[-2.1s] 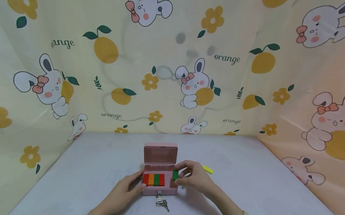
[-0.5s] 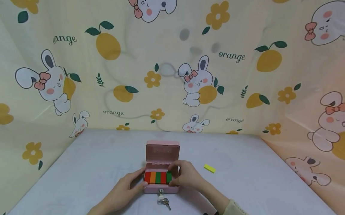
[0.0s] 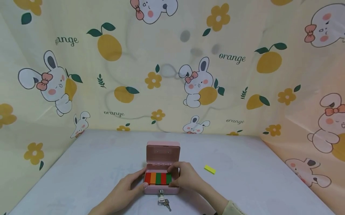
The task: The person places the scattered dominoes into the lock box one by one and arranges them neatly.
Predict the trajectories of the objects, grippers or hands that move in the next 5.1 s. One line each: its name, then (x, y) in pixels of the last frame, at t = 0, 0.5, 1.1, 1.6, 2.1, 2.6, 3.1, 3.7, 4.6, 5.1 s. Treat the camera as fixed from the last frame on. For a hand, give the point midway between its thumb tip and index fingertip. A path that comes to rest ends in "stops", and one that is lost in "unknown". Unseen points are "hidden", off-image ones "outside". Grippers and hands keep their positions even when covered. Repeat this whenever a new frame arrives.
right hand: (171, 179) (171, 179) (171, 179) (171, 179) (177, 175) (206, 159) (212, 164) (213, 168) stops

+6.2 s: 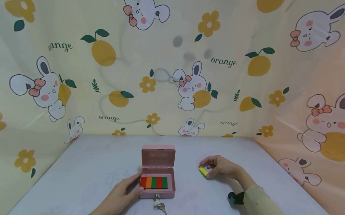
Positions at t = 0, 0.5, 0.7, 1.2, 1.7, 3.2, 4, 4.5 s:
yellow domino: (203, 171) (193, 168) (186, 172) (173, 176) (169, 178) (171, 181) stops
right hand: (206, 170) (195, 168) (187, 171) (174, 176) (170, 178) (170, 182) (169, 181) (179, 177)

